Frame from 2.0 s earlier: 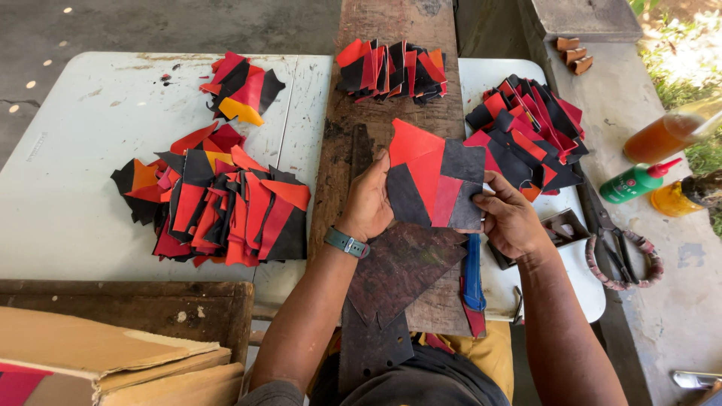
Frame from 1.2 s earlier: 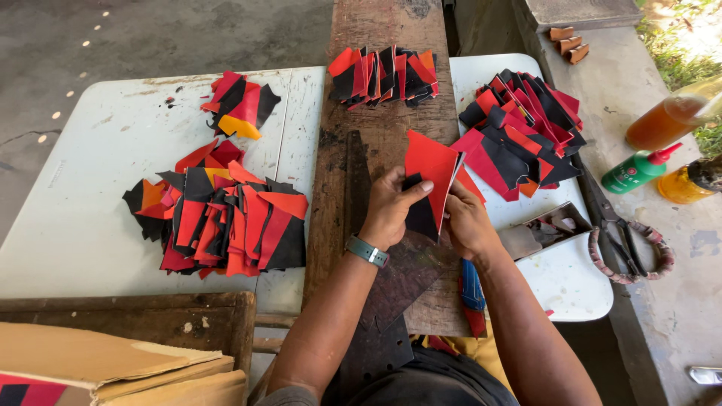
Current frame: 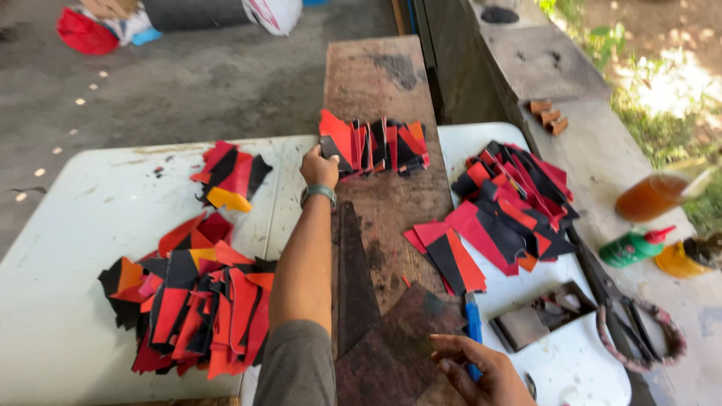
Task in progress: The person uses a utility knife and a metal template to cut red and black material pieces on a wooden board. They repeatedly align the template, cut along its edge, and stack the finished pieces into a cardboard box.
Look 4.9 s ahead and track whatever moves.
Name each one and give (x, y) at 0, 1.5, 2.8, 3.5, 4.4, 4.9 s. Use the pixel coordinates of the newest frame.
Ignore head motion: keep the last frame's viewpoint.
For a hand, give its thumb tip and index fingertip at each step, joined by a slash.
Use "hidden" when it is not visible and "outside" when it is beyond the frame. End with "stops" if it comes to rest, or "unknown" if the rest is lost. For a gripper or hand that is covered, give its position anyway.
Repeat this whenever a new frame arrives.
orange, red and black leather patchwork pair: (335, 140) (319, 160) stops
rusty rectangular metal template: (400, 350) (384, 375) (560, 360) (560, 360) (484, 353) (525, 352)
black and crimson leather piece with orange tip: hidden (255, 293) (413, 356) (386, 349) (426, 298) (414, 314)
left hand: (342, 146)/(328, 137) (278, 304)/(238, 274) (387, 372)/(391, 345) (381, 340)/(388, 321) (415, 299)/(431, 291) (390, 291)/(405, 284)
right hand: (444, 365)/(435, 334) (380, 350)/(383, 317) (437, 308)/(429, 288) (407, 293)/(397, 266) (478, 307)/(474, 288) (531, 305)/(521, 281)

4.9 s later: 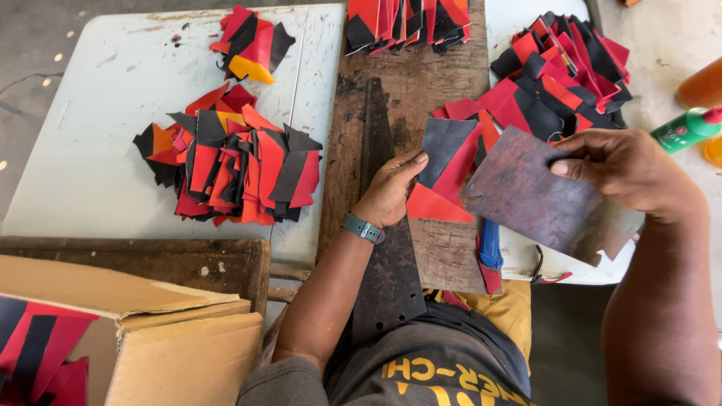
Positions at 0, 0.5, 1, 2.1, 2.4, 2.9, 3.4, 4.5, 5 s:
rusty rectangular metal template: (549, 195) (517, 156) (572, 187) (548, 208) (545, 232) stops
black and crimson leather piece with orange tip: (444, 169) (432, 150) (240, 4) (246, 66) stops
dark grey and crimson leather piece: (297, 169) (297, 169) (297, 169) (299, 162) (331, 129) (399, 138) (420, 139) (347, 29) (265, 53)
left hand: (421, 157)/(436, 153) (409, 145)/(416, 142) (280, 7)/outside (310, 128)/(304, 117) (322, 90)/(317, 82) (367, 93)/(374, 91) (282, 188)/(259, 175) (329, 65)/(323, 56) (296, 181)/(269, 164)
right hand: (560, 171)/(554, 151) (556, 140)/(572, 134) (611, 167)/(612, 165) (556, 172)/(561, 161) (549, 163)/(569, 140) (419, 161)/(419, 133) (436, 165)/(437, 142) (477, 166)/(482, 134) (518, 192)/(528, 168)

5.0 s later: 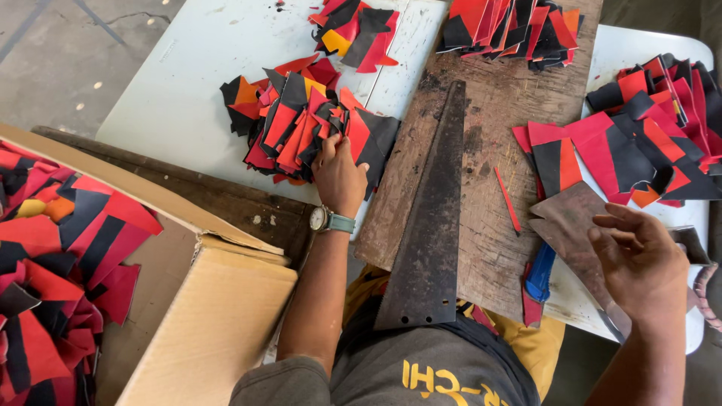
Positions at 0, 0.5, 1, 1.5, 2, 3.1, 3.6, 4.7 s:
rusty rectangular metal template: (592, 242) (592, 242) (592, 242) (592, 242) (592, 242) (614, 233) (556, 222) (597, 209)
dark tapered saw blade: (433, 212) (433, 212) (433, 212) (433, 212) (433, 212) (433, 212) (433, 212) (507, 243)
black leather piece with red stripe: (372, 144) (434, 146) (434, 148) (479, 130) (484, 132) (485, 174) (502, 190) (426, 153)
black and dark red leather piece: hidden (385, 190) (395, 189) (437, 195) (459, 200) (368, 153) stops
left hand: (365, 165)/(347, 142) (405, 138)/(405, 127) (410, 148)/(411, 135) (413, 171)/(395, 130) (442, 189)/(445, 168) (458, 153)/(473, 153) (488, 169)/(507, 172) (420, 147)/(417, 130)
right hand: (594, 233)/(611, 211) (546, 206)/(573, 173) (449, 162)/(459, 130) (500, 141)/(503, 125) (502, 143)/(503, 129) (653, 230)/(657, 228) (575, 192)/(577, 184) (540, 345)/(526, 312)

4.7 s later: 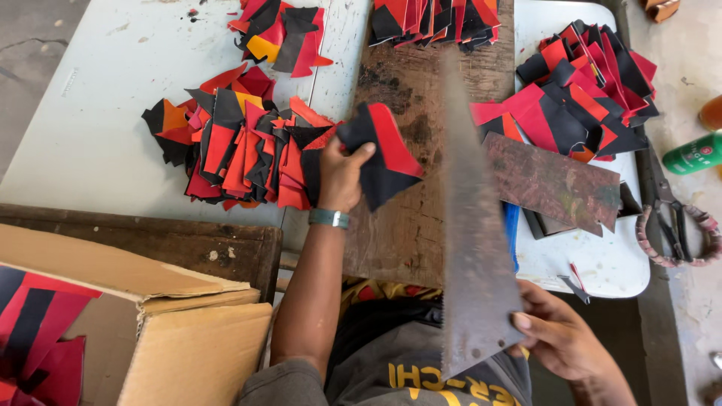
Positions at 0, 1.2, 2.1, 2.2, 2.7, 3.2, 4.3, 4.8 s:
dark tapered saw blade: (474, 226) (416, 210) (418, 208) stops
blue utility knife: (511, 231) (502, 221) (504, 234) (497, 223) (475, 174) (462, 165) (466, 257) (459, 165)
black leather piece with red stripe: (381, 152) (395, 199) stops
left hand: (373, 145)/(367, 129) (422, 180)/(420, 141) (427, 172)/(421, 134) (428, 173)/(422, 134) (427, 184)/(426, 133) (425, 190)/(422, 124) stops
right hand: (520, 314)/(502, 285) (481, 259)/(499, 244) (506, 228)/(503, 219) (498, 208)/(496, 197) (469, 135)/(468, 146) (446, 140)/(459, 144) (450, 225)/(465, 226) (444, 138)/(459, 140)

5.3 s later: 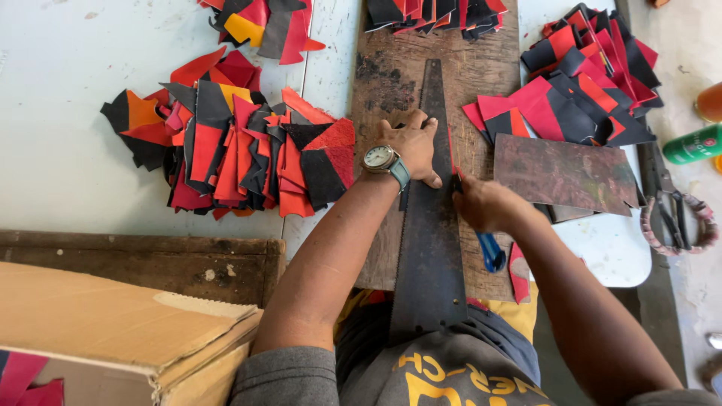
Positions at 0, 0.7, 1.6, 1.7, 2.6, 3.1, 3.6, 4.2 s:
rusty rectangular metal template: (564, 175) (564, 175) (564, 175) (564, 175) (564, 175) (561, 171) (542, 172) (537, 177)
dark tapered saw blade: (431, 206) (430, 209) (429, 211) (428, 211) (416, 204) (421, 206) stops
blue utility knife: (482, 231) (481, 159) (527, 288) (546, 273) (603, 310) stops
black leather piece with red stripe: (403, 198) (403, 198) (403, 198) (403, 184) (375, 92) (419, 136) (478, 154) (456, 158)
left hand: (438, 190)/(432, 116) (436, 188)/(432, 116) (424, 189)/(440, 137) (407, 180)/(416, 140) (355, 59)/(342, 53) (421, 161)/(413, 129) (470, 146)/(486, 146) (451, 150)/(471, 149)
right hand: (453, 201)/(461, 200) (454, 126)/(469, 128) (482, 237)/(492, 235) (492, 231)/(508, 229) (464, 327)/(429, 273) (543, 201)/(567, 130) (549, 149)/(547, 133) (540, 157)/(563, 116)

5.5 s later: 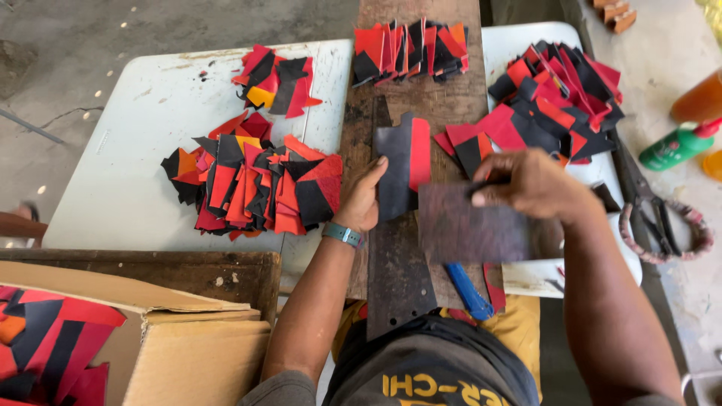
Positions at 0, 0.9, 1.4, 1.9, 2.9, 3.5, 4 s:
rusty rectangular metal template: (487, 223) (447, 228) stops
black leather piece with red stripe: (403, 166) (404, 160) (402, 157) (421, 145) (422, 148) (406, 173) (372, 192)
crimson, black and orange leather piece: (469, 147) (469, 147) (471, 146) (478, 140) (476, 148) (457, 170) (414, 188)
left hand: (385, 159)/(399, 156) (395, 161)/(401, 149) (390, 156)/(399, 146) (410, 148)/(418, 132) (410, 149)/(420, 135) (402, 174)/(415, 173) (361, 196)/(376, 188)
right hand: (471, 202)/(474, 182) (445, 234)/(452, 204) (482, 175)/(498, 153) (482, 161)/(475, 139) (480, 167)/(472, 143) (461, 187)/(451, 172) (419, 209)/(413, 184)

